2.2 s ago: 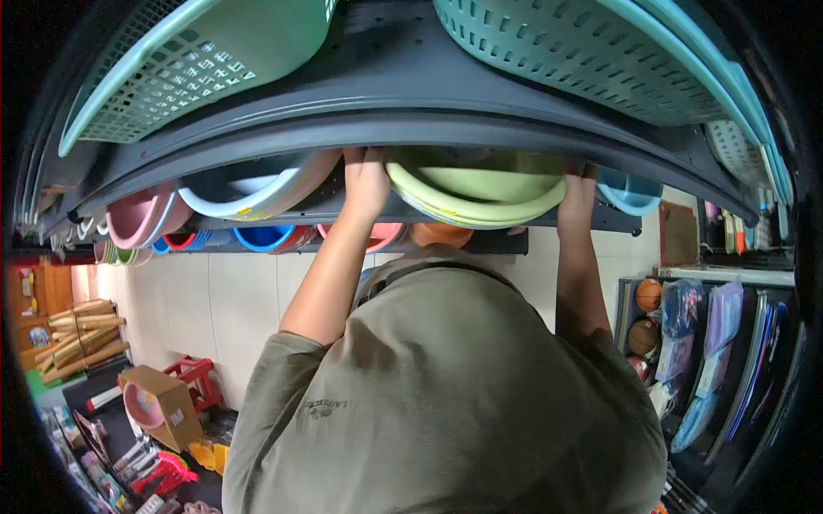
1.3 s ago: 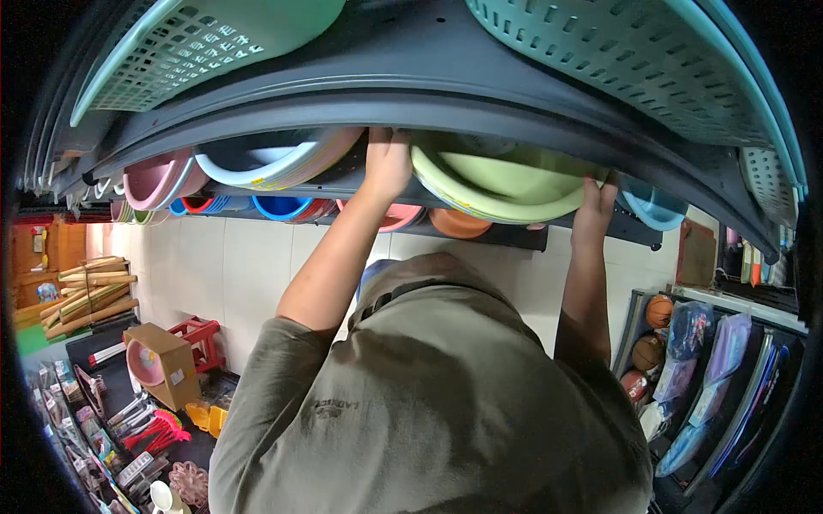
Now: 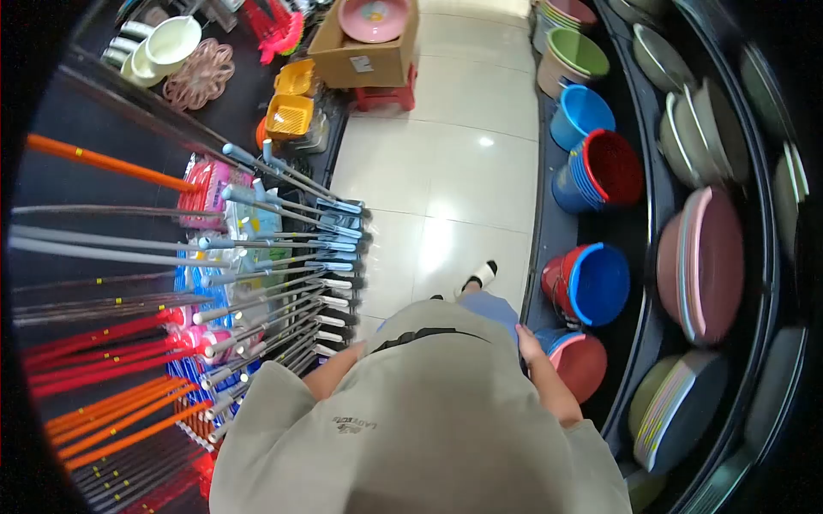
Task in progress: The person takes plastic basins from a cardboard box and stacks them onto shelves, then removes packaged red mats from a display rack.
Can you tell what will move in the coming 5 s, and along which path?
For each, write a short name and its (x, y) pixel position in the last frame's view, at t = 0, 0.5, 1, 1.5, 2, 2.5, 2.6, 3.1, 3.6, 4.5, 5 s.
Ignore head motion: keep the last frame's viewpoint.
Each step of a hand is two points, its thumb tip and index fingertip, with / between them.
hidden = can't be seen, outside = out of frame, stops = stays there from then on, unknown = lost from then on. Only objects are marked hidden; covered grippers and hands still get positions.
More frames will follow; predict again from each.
pink plastic basin: (374, 15) (374, 15) (374, 15) (374, 15) (374, 15) (374, 15) (374, 15) (372, 14) (372, 16) outside outside
left hand: (372, 349)/(368, 348) (397, 252)/(396, 260) (410, 207)/(407, 212) (379, 100)/(380, 109) (408, 15)/(409, 18) (415, 1)/(410, 4) outside/(407, 3) outside outside outside outside
right hand: (514, 325)/(519, 323) (522, 238)/(526, 236) (534, 180)/(534, 185) (511, 107)/(512, 110) (541, 102)/(543, 109) (533, 26)/(532, 30) (528, 26)/(528, 29) outside/(514, 2) outside (522, 31)/(523, 35) (523, 59)/(523, 67)

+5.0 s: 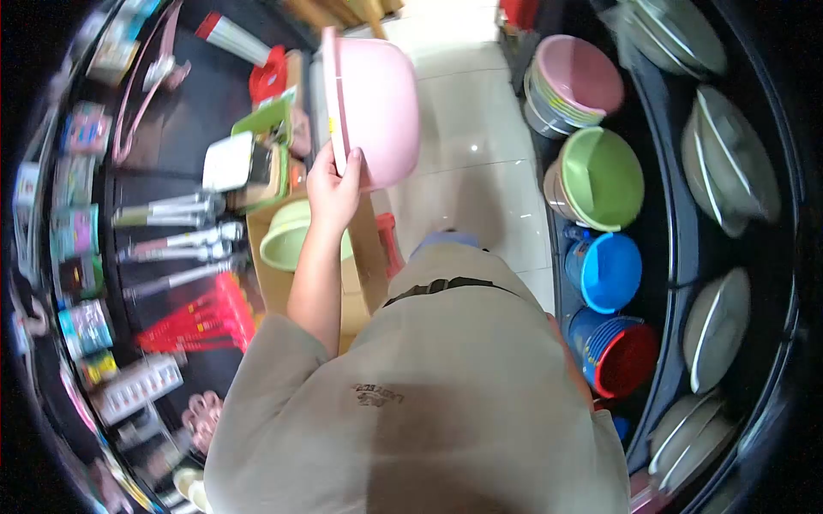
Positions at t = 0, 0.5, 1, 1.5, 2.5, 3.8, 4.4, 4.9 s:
pink plastic basin: (369, 112) (571, 223) (565, 329) (548, 477) outside outside outside outside
left hand: (353, 153)/(351, 144) (533, 204)/(542, 194) (557, 306)/(574, 298) (558, 482)/(569, 480) outside outside outside outside
right hand: (537, 315)/(536, 314) (497, 353)/(496, 351) (437, 392)/(438, 394) (439, 446)/(435, 445) outside outside outside outside

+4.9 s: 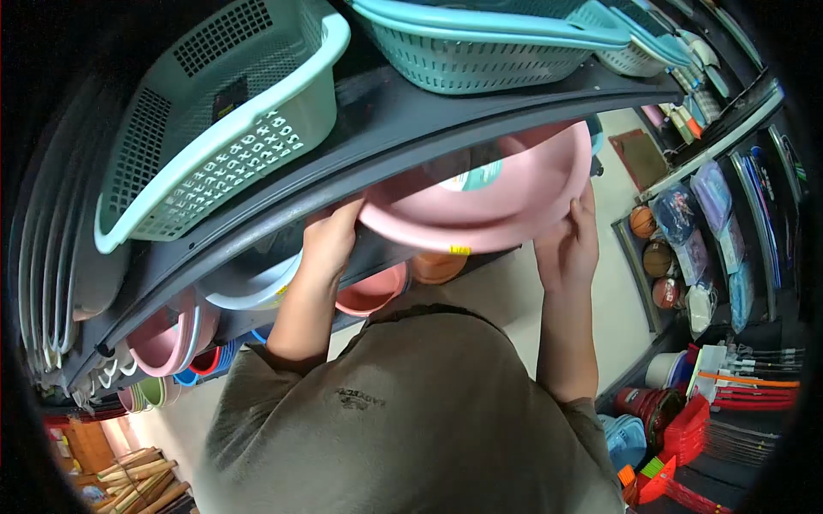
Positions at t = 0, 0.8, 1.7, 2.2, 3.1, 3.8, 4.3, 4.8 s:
pink plastic basin: (476, 182) (459, 178) (447, 179) (437, 163) stops
left hand: (359, 188)/(356, 173) (394, 214)/(374, 192) (400, 226)/(377, 215) (409, 274)/(391, 250) (357, 470)/(349, 463) outside (318, 507)/(324, 504) (245, 500)/(253, 499)
right hand: (582, 199)/(572, 155) (522, 170)/(536, 147) (514, 194)/(528, 173) (515, 294)/(526, 280) (450, 433)/(458, 426) (304, 449)/(312, 435) (245, 436)/(252, 426) (227, 408)/(234, 406)

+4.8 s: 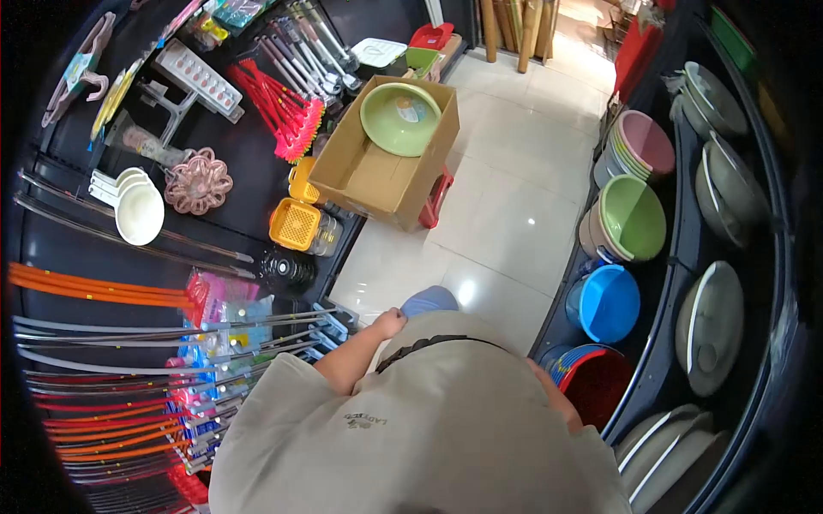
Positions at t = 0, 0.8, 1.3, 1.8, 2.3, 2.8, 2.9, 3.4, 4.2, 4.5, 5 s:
light green plastic basin: (401, 120) (401, 120) (401, 120) (397, 110) (361, 120) (289, 302) (295, 346) (297, 464) outside outside outside
left hand: (405, 317)/(400, 317) (389, 185)/(393, 189) (395, 291)/(400, 297) (492, 249)/(494, 260) (478, 280)/(482, 285) (410, 369)/(410, 363) (407, 399)/(398, 381) (356, 449)/(363, 452) outside outside outside
right hand: (518, 356)/(513, 360) (518, 218)/(523, 224) (422, 85)/(424, 85) (396, 87)/(402, 88) (344, 87)/(346, 94) (254, 224)/(258, 261) (251, 271)/(259, 309) (243, 421)/(276, 436) (234, 500)/(227, 499) outside outside

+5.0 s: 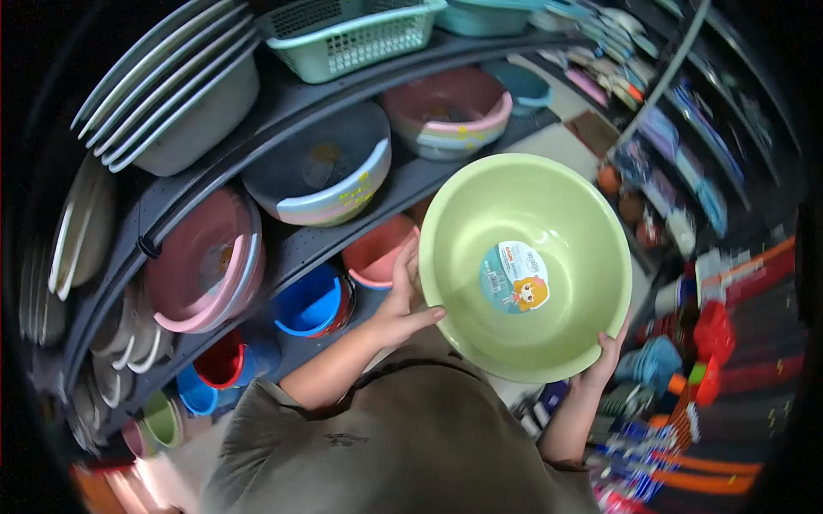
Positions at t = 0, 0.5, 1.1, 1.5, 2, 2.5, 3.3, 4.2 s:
light green plastic basin: (525, 269) (545, 103) (486, 72) (481, 70) (487, 72) (491, 76) (451, 142) hidden
left hand: (442, 311)/(412, 237) (467, 172)/(428, 140) (433, 91)/(417, 87) (438, 89)/(429, 86) (441, 118)/(410, 109) (437, 121)/(408, 117) (442, 435)/(440, 439) (495, 434)/(497, 433)
right hand: (601, 334)/(621, 301) (609, 147)/(610, 124) (542, 85)/(539, 73) (518, 73)/(517, 64) (499, 97)/(501, 95) (498, 96)/(496, 90) (582, 117)/(555, 80) outside

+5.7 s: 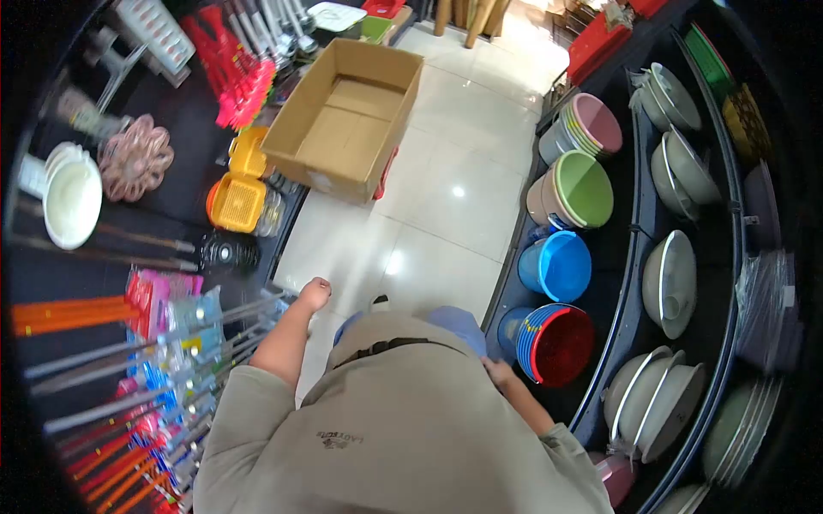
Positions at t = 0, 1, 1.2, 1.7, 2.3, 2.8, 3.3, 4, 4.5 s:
red mat with gold characters: (595, 46) (595, 46) (595, 46) (595, 46) (595, 46) (594, 45) (596, 58) (598, 19) (593, 6)
left hand: (326, 288)/(326, 288) (430, 142)/(425, 153) (420, 131)/(415, 149) (473, 30)/(466, 41) (443, 43)/(440, 47) outside (505, 6)/(500, 8) (607, 6)/(612, 12) (602, 1)/(602, 6)
right hand: (482, 360)/(486, 363) (538, 141)/(536, 142) (535, 138)/(533, 142) (537, 107)/(538, 112) (589, 48)/(592, 51) (581, 44)/(582, 50) (577, 55)/(578, 64) (571, 23)/(570, 30) (572, 13)/(570, 21)

